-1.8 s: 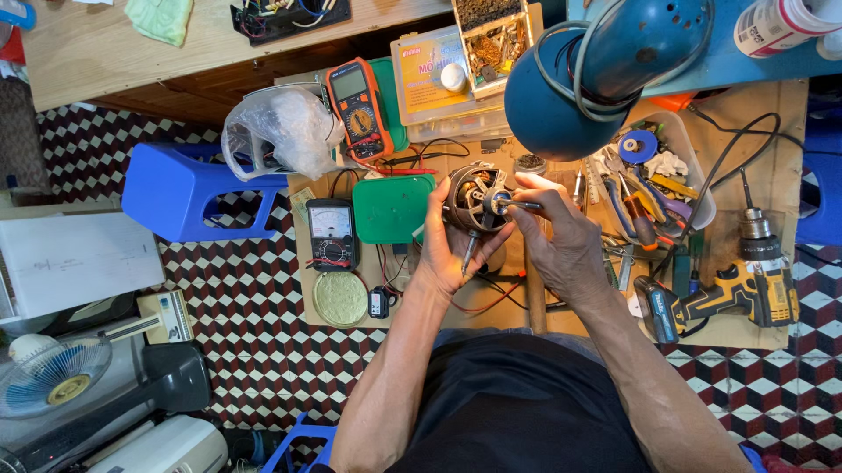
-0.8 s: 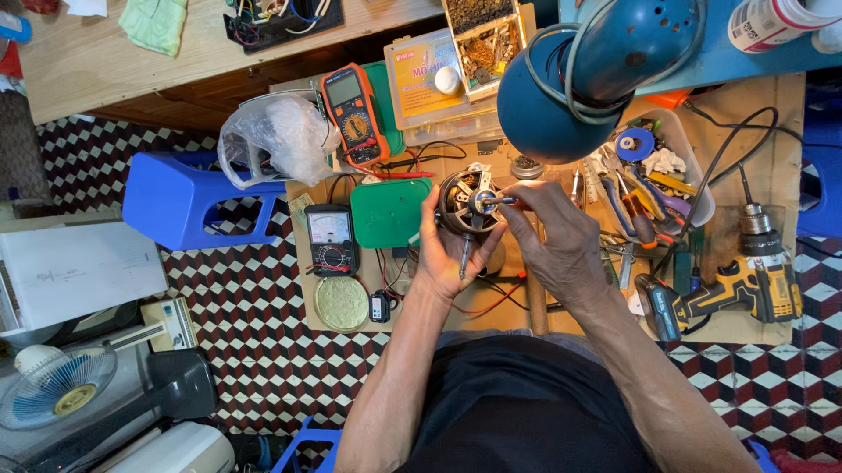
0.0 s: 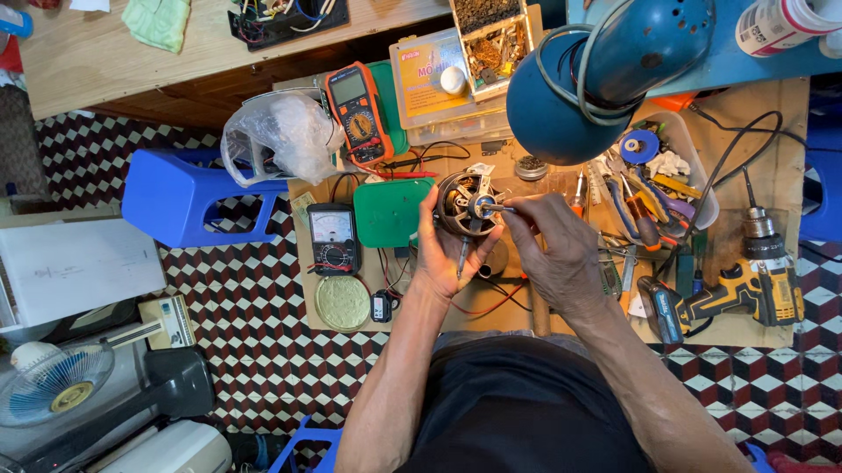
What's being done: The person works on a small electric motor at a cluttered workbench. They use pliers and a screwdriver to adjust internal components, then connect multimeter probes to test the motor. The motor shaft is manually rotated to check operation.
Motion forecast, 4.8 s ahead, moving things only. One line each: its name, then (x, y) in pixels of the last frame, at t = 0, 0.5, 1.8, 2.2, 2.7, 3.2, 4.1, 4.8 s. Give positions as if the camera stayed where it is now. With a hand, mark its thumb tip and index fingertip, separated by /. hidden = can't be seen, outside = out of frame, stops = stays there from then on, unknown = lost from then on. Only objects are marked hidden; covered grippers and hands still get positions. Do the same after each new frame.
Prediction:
small electric motor: (470, 204) (467, 204) (473, 181) (478, 173) (475, 172) (473, 175) (469, 181) (449, 211)
left hand: (428, 187)/(473, 187) (425, 189)/(473, 188) (436, 162)/(481, 167) (441, 152)/(484, 157) (439, 152)/(482, 156) (435, 160)/(477, 161) (430, 164)/(468, 165) (411, 198)/(446, 190)
right hand: (506, 216)/(511, 206) (503, 218)/(510, 209) (527, 195)/(535, 187) (533, 189)/(542, 181) (526, 189)/(537, 181) (525, 192)/(535, 186) (527, 201)/(535, 196) (523, 228)/(530, 250)

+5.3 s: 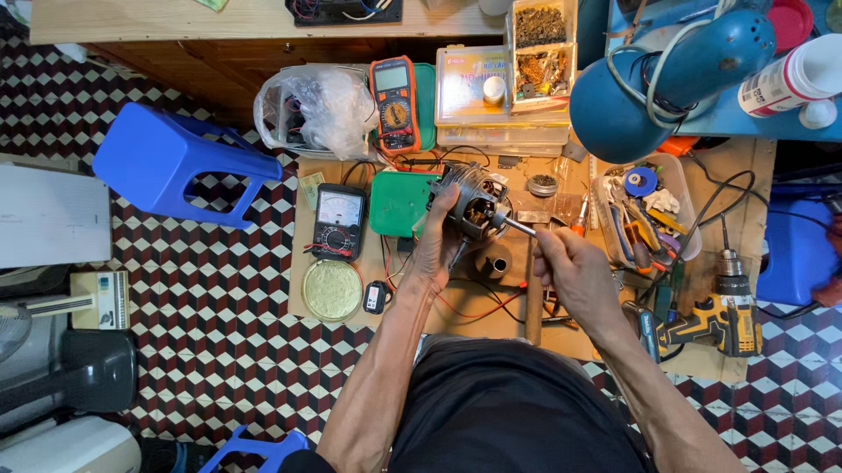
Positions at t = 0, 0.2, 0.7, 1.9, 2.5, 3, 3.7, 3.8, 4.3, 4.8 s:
small electric motor: (474, 204) (471, 206) (465, 205) (425, 214) (455, 204) (484, 210) (493, 215) (493, 213) (496, 211) (497, 206)
sleeved motor wire bundle: hidden hidden hidden hidden (396, 218) (414, 218) (425, 215) (425, 213) (429, 205) (432, 201)
left hand: (450, 190)/(473, 194) (447, 193)/(472, 193) (441, 187)/(469, 196) (452, 225)/(403, 198) (491, 219)/(427, 176) (498, 233)/(495, 199) (490, 254)/(496, 206) (498, 249)/(491, 200) (501, 242)/(489, 186) (493, 247)/(488, 168)
right hand: (548, 236)/(544, 260) (535, 247)/(544, 243) (545, 231)/(539, 252) (567, 255)/(560, 263) (568, 287)/(568, 292) (559, 290)/(558, 294) (547, 268)/(545, 271) (535, 251)/(533, 253) (518, 235)/(509, 242) (511, 230)/(515, 235)

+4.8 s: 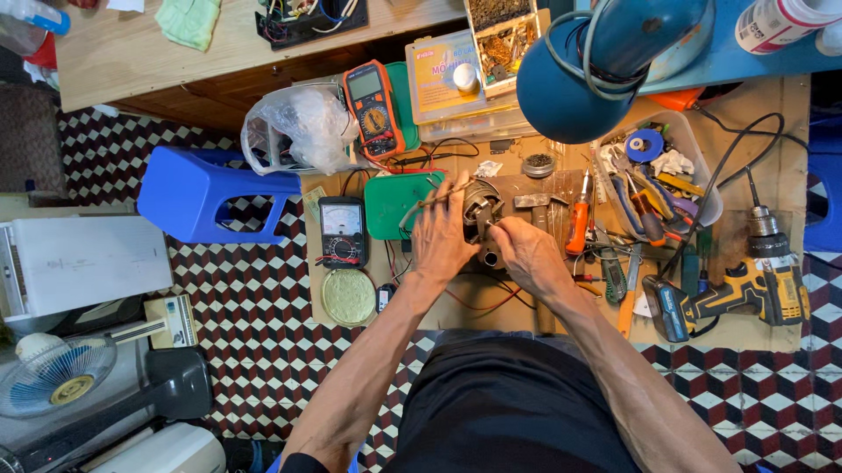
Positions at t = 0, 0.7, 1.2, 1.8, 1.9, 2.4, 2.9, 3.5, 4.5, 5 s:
small electric motor: (478, 206) (521, 151) (530, 154) (531, 161) (533, 160) (533, 163) (476, 190) (469, 203) (457, 209) (457, 209)
sleeved motor wire bundle: (413, 210) (439, 168) (449, 158) (445, 163) (446, 162) (441, 168) (401, 192) (399, 224) (388, 257) (401, 282)
left hand: (482, 248)/(460, 171) (553, 172)/(509, 111) (564, 160)/(520, 109) (564, 165)/(524, 115) (565, 164)/(525, 114) (561, 174)/(525, 119) (498, 209)/(457, 156) (488, 246)/(458, 205) (388, 268)/(396, 266) (403, 292)/(414, 292)
right hand: (494, 229)/(500, 233) (553, 152)/(553, 150) (556, 150)/(564, 138) (553, 153)/(564, 147) (554, 154)/(565, 147) (554, 159)/(565, 149) (542, 202)/(550, 187) (542, 260)/(546, 247) (528, 308)/(533, 301) (520, 323)/(521, 311)

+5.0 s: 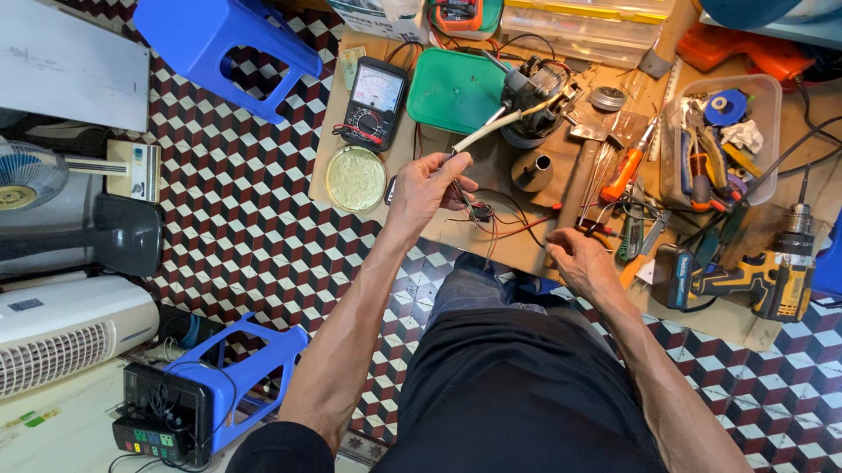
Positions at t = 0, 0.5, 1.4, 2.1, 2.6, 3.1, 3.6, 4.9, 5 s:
wooden-handled hammer: (579, 188) (579, 188) (579, 188) (579, 188) (579, 188) (576, 199) (633, 162) stops
sleeved motor wire bundle: (463, 145) (503, 167) (520, 182) (526, 187) (511, 177) (499, 185) (500, 193) (491, 176) (493, 178)
left hand: (461, 156)/(467, 167) (515, 181)/(521, 190) (515, 253)/(513, 247) (526, 259)/(530, 265) (484, 259)/(491, 257) (508, 260)/(509, 257) (529, 242)/(530, 245) (509, 221)/(512, 221) (514, 224)/(516, 222)
right hand: (552, 244)/(551, 237) (583, 234)/(570, 238) (599, 238)/(594, 231) (607, 231)/(602, 224) (622, 224)/(597, 232) (549, 258)/(548, 258) (676, 279)/(673, 276) (638, 203)/(633, 193) (629, 215)/(621, 207)

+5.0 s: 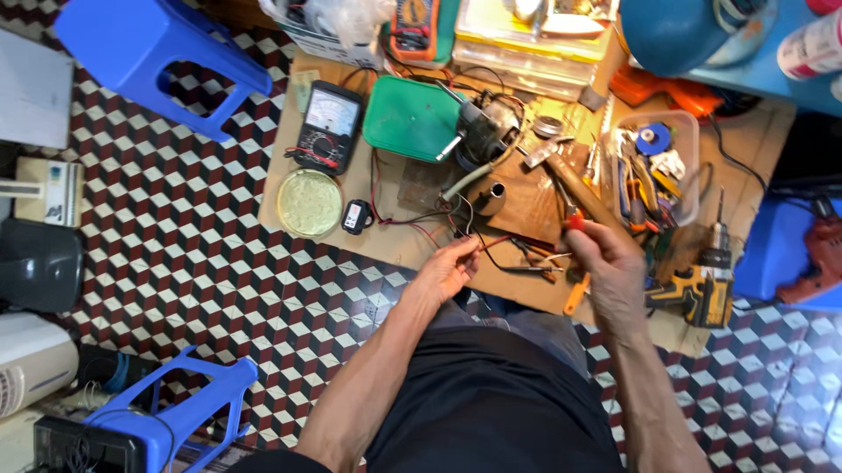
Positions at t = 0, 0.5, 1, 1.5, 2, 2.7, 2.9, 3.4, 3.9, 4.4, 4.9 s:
test lead with red alligator clip: (575, 223) (507, 252) (494, 245) (490, 241) (489, 243) (481, 259) (471, 264) (479, 256) (478, 257) (487, 250) (484, 261)
black test lead: hidden hidden hidden hidden hidden hidden (500, 247) (505, 260) (504, 268) (509, 269) (506, 279)
left hand: (472, 242)/(474, 240) (475, 232)/(482, 233) (479, 231)/(487, 231) (478, 234)/(484, 231) (475, 235)/(482, 234) (463, 240)/(470, 241) (453, 243)/(463, 247) (436, 268)/(437, 263) (437, 230)/(433, 218) (448, 221)/(444, 215) (466, 226)/(472, 230)
right hand: (578, 238)/(570, 230) (507, 262)/(509, 257) (495, 255)/(501, 252) (491, 253)/(497, 250) (489, 254)/(494, 245) (501, 249)/(486, 259) (503, 251)/(505, 241) (510, 259)/(505, 259) (510, 269)/(506, 272) (514, 272)/(512, 273) (503, 282)/(500, 288)

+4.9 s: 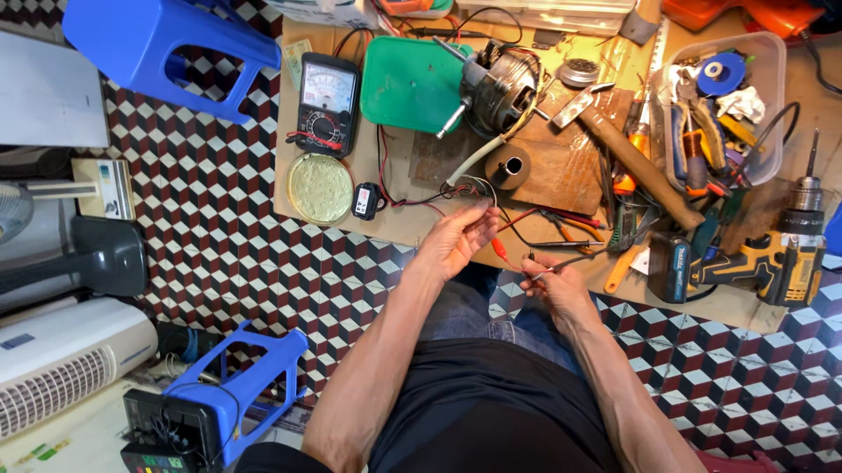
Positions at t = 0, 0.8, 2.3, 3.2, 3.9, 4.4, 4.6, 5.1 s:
test lead with red alligator clip: (499, 248) (510, 243) (591, 172) stops
sleeved motor wire bundle: (454, 181) (442, 175) (436, 170) (508, 126) (514, 119) stops
black test lead: (531, 258) hidden (546, 226) (636, 179) (612, 164) (597, 158) (590, 160) (590, 157)
left hand: (480, 205)/(487, 209) (451, 202)/(459, 200) (446, 205)/(451, 193) (528, 143)/(535, 129) (578, 148)/(579, 139) stops
right hand: (528, 261)/(526, 267) (517, 244)/(533, 249) (546, 243)/(546, 224) (629, 190)/(632, 177) (609, 172)/(608, 166) (594, 170)/(585, 173) (588, 170)/(579, 174) (585, 170)/(576, 172)

